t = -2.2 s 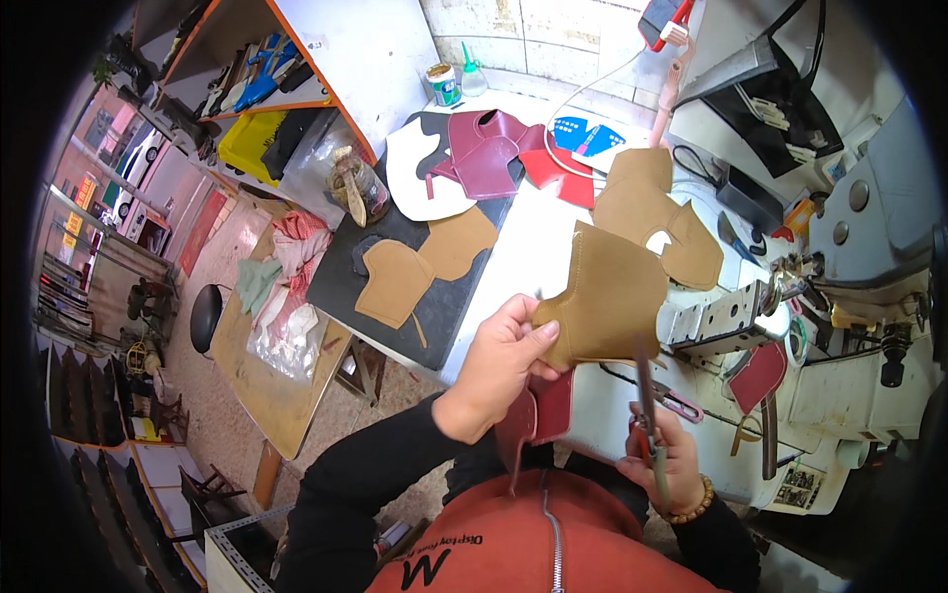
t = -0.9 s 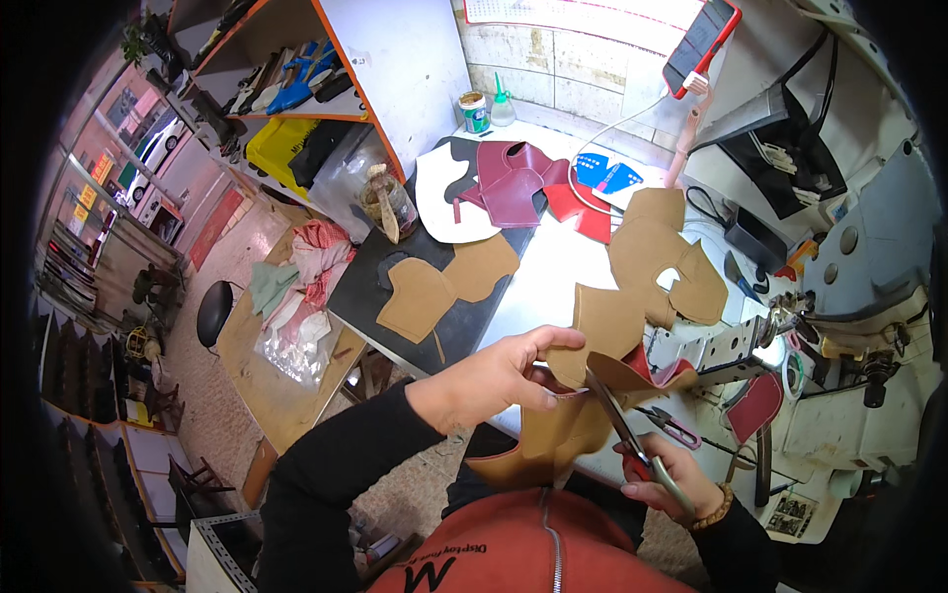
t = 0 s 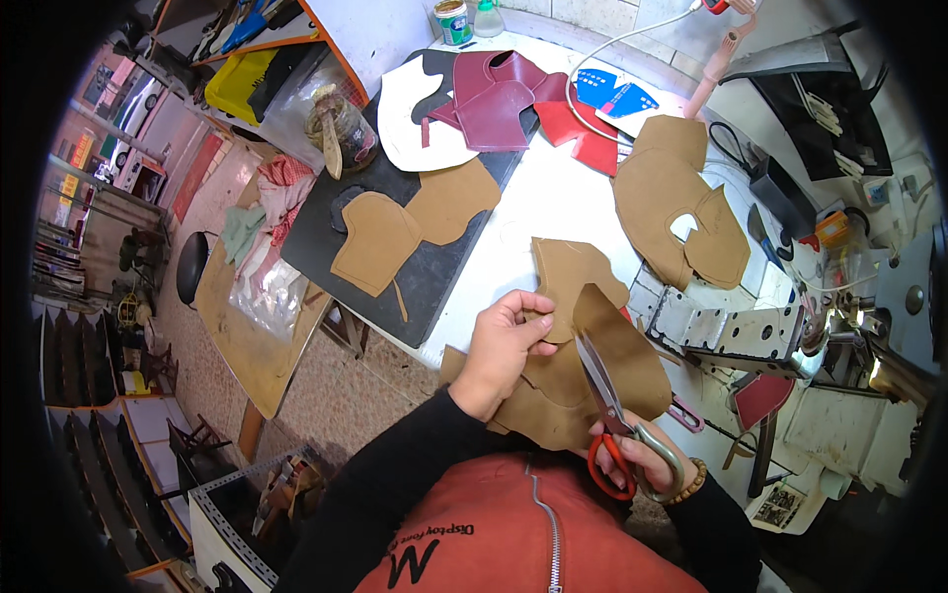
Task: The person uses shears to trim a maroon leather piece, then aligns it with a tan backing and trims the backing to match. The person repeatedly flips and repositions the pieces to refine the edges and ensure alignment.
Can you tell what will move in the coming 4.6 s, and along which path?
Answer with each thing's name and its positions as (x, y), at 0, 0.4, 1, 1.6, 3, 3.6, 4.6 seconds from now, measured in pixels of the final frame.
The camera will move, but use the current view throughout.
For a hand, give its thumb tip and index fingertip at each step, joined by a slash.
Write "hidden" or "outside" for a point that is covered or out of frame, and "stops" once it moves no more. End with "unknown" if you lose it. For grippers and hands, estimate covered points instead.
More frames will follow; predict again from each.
maroon leather shoe upper with tan backing: (570, 356) (579, 365) (576, 370) (569, 375) (564, 385) stops
large shears with red and grey handles: (613, 420) (634, 430) (642, 441) (623, 448) (610, 438) stops
left hand: (551, 316)/(552, 305) (570, 325)/(578, 315) (578, 332)/(586, 324) (568, 339)/(576, 329) (590, 344)/(597, 339) (592, 343)/(597, 347) (589, 348)/(600, 355)
right hand: (622, 438)/(596, 432) (649, 444)/(617, 448) (652, 460)/(624, 461) (647, 459)/(599, 465) (624, 456)/(597, 455) (613, 456)/(598, 449) (632, 452)/(592, 455)

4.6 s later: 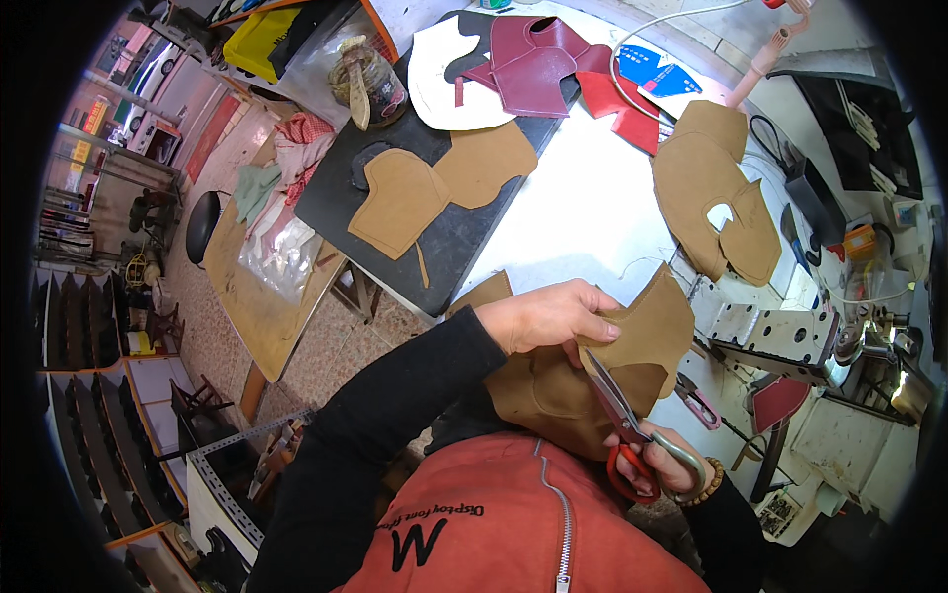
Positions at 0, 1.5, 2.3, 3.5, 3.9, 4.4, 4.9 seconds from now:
maroon leather shoe upper with tan backing: (584, 371) (585, 375) (588, 375) (577, 376) (561, 372) (570, 390) (566, 383)
large shears with red and grey handles: (628, 425) (627, 432) (622, 433) (652, 422) (638, 425) (636, 431) (630, 406)
left hand: (617, 331)/(626, 340) (618, 334)/(625, 342) (609, 320)/(618, 324) (585, 302)/(612, 254) (566, 297)/(570, 255) (589, 349)/(555, 244) (589, 339)/(593, 296)
right hand: (652, 444)/(607, 443) (636, 452)/(609, 448) (617, 458)/(603, 443) (710, 436)/(603, 444) (620, 489)/(613, 424) (618, 484)/(610, 417) (630, 467)/(593, 399)

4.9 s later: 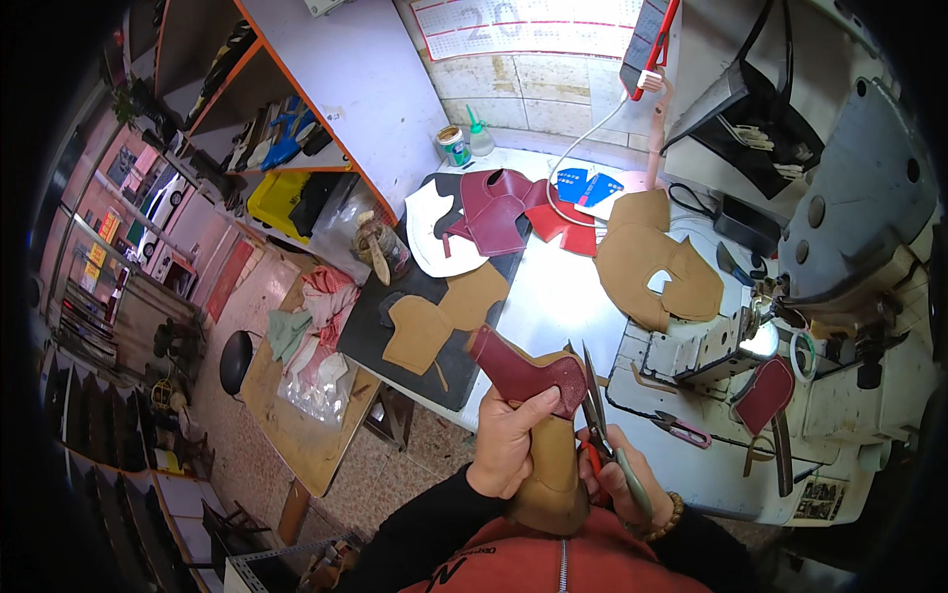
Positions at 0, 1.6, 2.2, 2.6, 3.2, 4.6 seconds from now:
maroon leather shoe upper with tan backing: (545, 424) (524, 399) (528, 392) (529, 395) (535, 413) (555, 414)
large shears with red and grey handles: (600, 433) (610, 451) (609, 459) (611, 459) (606, 451) (608, 450)
left hand: (552, 390)/(551, 364) (539, 370)/(552, 363) (541, 375)/(557, 349) (546, 378)/(559, 350) (559, 409)/(567, 357) (575, 393)/(577, 371)
right hand: (602, 469)/(579, 441) (601, 492)/(596, 463) (605, 506)/(603, 475) (608, 503)/(599, 479) (610, 491)/(591, 461) (616, 471)/(585, 453)

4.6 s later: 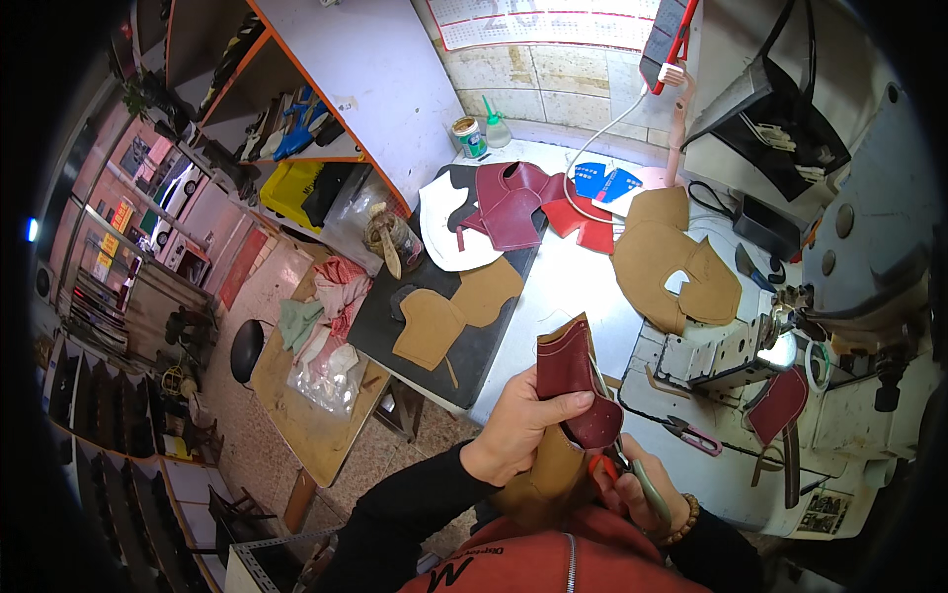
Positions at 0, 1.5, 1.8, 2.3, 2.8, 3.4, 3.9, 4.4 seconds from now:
maroon leather shoe upper with tan backing: (566, 418) (585, 426) (586, 423) (585, 432) (570, 436) (520, 439) (504, 473) (505, 470)
large shears with red and grey handles: (618, 457) (627, 473) (626, 475) (631, 476) (654, 420) (652, 445) (635, 484) (644, 473)
left hand: (588, 398)/(590, 374) (587, 387)/(599, 377) (587, 388)/(600, 376) (591, 394)/(602, 385) (578, 394)/(588, 378) (545, 410)/(568, 393) (546, 449)/(549, 467) (549, 445)/(548, 466)
right hand: (625, 480)/(594, 458) (591, 472)/(603, 430) (594, 471)/(600, 429) (596, 465)/(601, 425) (659, 452)/(628, 426) (659, 503)/(640, 453) (621, 543)/(627, 474) (624, 521)/(648, 458)

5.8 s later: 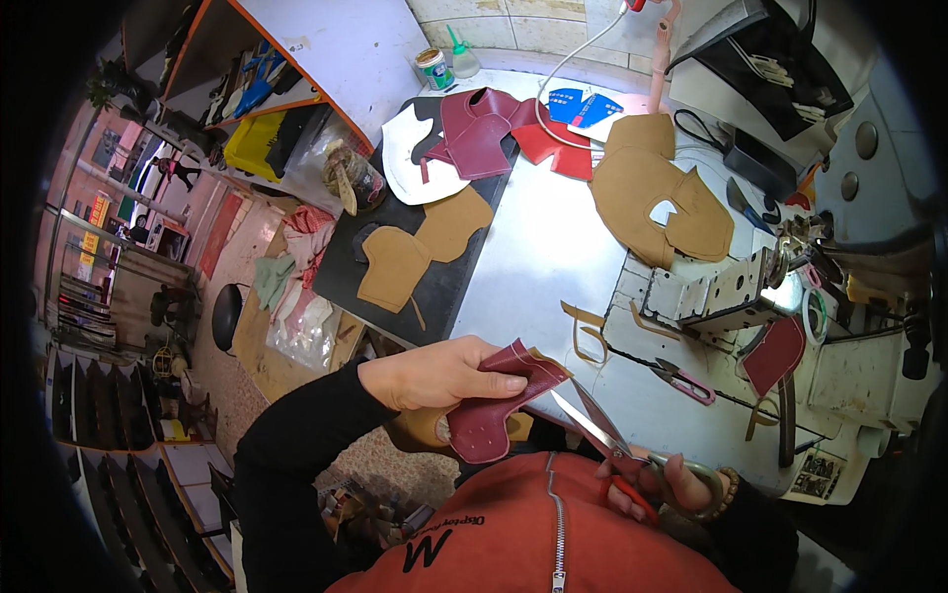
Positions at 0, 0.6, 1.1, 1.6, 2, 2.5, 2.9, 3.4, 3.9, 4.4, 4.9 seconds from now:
maroon leather shoe upper with tan backing: (481, 412) (466, 405) (514, 253) (505, 253) (505, 253) (502, 269) (509, 269) (520, 273) (525, 273) (515, 275) (522, 278)
large shears with red and grey handles: (622, 452) (662, 415) (753, 397) (761, 401) stops
left hand: (527, 383)/(524, 403) (548, 368)/(552, 371) (494, 339)/(474, 276) (531, 345)/(523, 307) (526, 400)/(538, 381) (495, 329)/(498, 309) (513, 358)/(522, 321) (551, 381)/(542, 319) (566, 348)/(569, 309) (547, 336)/(556, 313) (565, 354)/(576, 319)
right hand: (684, 449)/(596, 473) (664, 437)/(647, 421) (744, 433)/(763, 392) (713, 429)/(734, 399) (588, 390)/(576, 353) (565, 352)/(550, 332) (575, 378)/(569, 341) (599, 374)/(603, 321) (612, 326)/(612, 320) (612, 337)/(599, 311) (603, 344)/(591, 321)

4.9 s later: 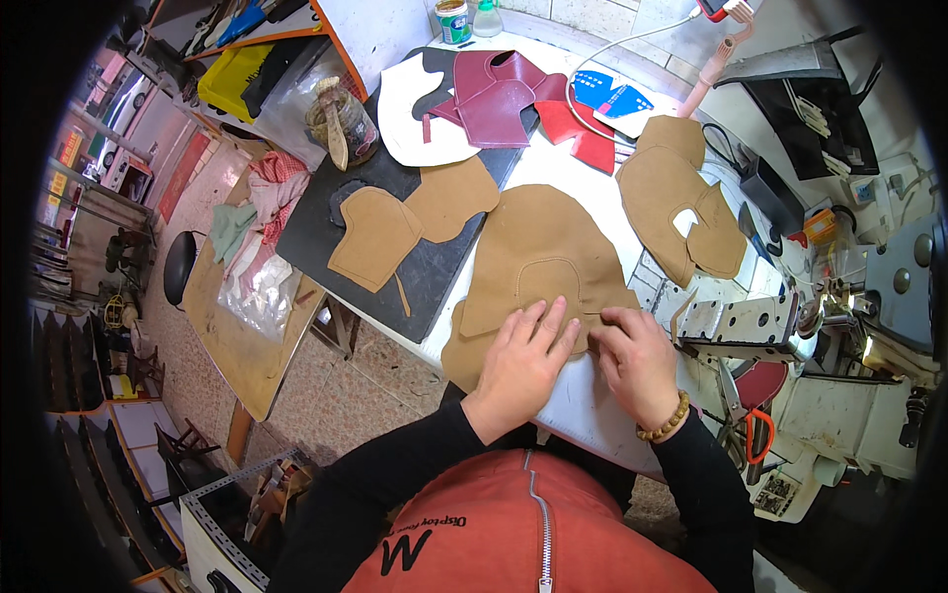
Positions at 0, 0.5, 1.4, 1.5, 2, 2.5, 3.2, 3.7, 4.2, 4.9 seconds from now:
maroon leather shoe upper with tan backing: (545, 277) (546, 276) (550, 251) (553, 249) (559, 248) (553, 252) (540, 270) (543, 282) (549, 286) (595, 297)
left hand: (559, 356)/(576, 320) (542, 399)/(550, 360) (511, 360)/(524, 325) (512, 360)/(525, 326) (558, 339)/(578, 306) (554, 339)/(576, 308) (572, 365)/(577, 316) (570, 359)/(581, 310) (582, 359)/(581, 301) (517, 328)/(517, 292)
right hand: (601, 350)/(592, 325) (594, 342)/(582, 310) (594, 348)/(583, 315) (593, 348)/(583, 317) (592, 349)/(586, 325) (588, 312)/(597, 309) (590, 305)/(599, 296) (598, 314)/(602, 301) (608, 291)/(620, 261) (545, 354)/(539, 322)

